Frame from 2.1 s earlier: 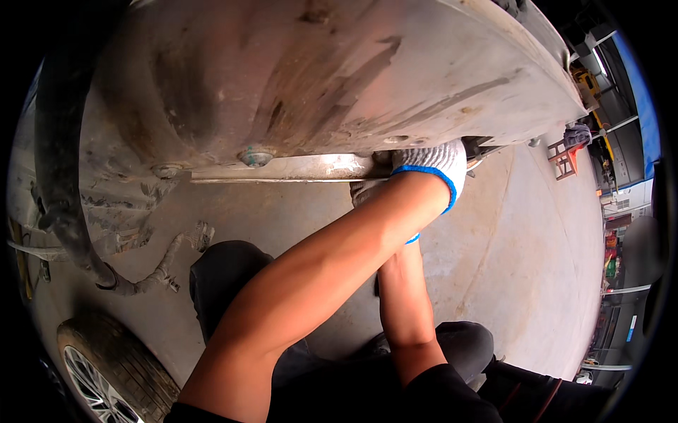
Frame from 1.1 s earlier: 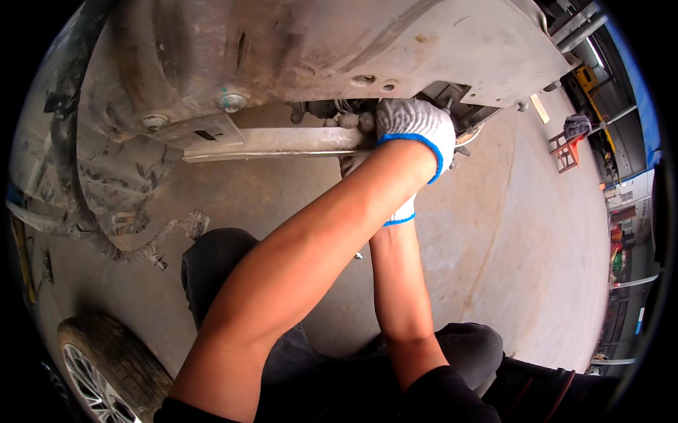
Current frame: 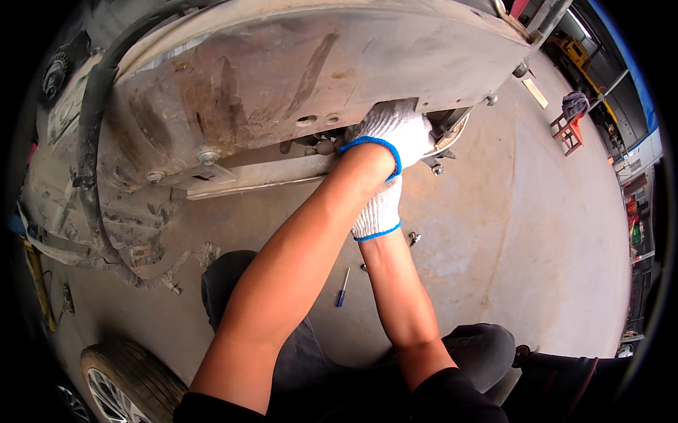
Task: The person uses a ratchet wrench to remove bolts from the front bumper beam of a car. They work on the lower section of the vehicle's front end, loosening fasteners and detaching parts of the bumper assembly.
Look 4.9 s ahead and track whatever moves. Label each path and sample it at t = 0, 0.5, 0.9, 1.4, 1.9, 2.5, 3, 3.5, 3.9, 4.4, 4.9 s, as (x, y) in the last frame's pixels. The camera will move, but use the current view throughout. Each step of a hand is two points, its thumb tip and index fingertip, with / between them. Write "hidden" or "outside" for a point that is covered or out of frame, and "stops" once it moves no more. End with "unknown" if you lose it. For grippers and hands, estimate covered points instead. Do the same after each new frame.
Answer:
chrome ratchet wrench with black handle: (398, 259) (398, 259) (398, 259) (398, 259) (398, 259) (398, 259) (398, 259) (398, 259) (395, 262) (391, 266) (454, 211)
left hand: (426, 133)/(413, 122) (425, 129)/(411, 124) (428, 121)/(410, 118) (416, 119)/(406, 114) (406, 132)/(382, 135) (372, 121)/(352, 133) (373, 132)/(349, 134) (391, 138)/(373, 140) (413, 124)/(395, 132) (414, 138)/(392, 151) (374, 141)/(357, 150)
right hand: (391, 152)/(366, 133) (367, 152)/(343, 136) (379, 161)/(365, 143) (374, 152)/(352, 138) (339, 159)/(317, 152) (309, 146)/(295, 125) (314, 152)/(292, 138) (303, 164)/(292, 156) (382, 238)/(392, 235) (387, 260)/(388, 263) (477, 231)/(466, 205)

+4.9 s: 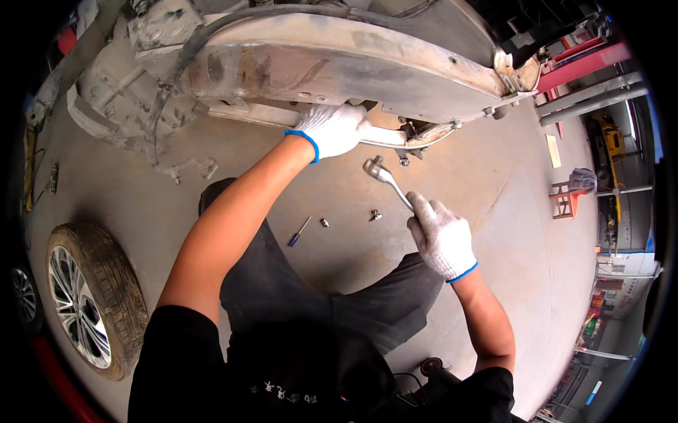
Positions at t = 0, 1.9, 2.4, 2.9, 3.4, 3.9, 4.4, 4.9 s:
chrome ratchet wrench with black handle: (404, 198) (408, 147) (412, 164) (327, 219) (297, 169) stops
left hand: (363, 121)/(350, 122) (336, 140)/(317, 119) (335, 140)/(316, 119) (312, 139)/(301, 117) (303, 120)/(300, 116) (313, 128)/(309, 116) (266, 95)/(282, 66) (271, 86)/(279, 59)
right hand: (415, 221)/(413, 197) (410, 170)/(424, 164) (408, 192)/(419, 186) (339, 212)/(348, 202) (321, 128)/(334, 117) (327, 133)/(336, 123) (303, 34)/(346, 31) (309, 27)/(347, 32)

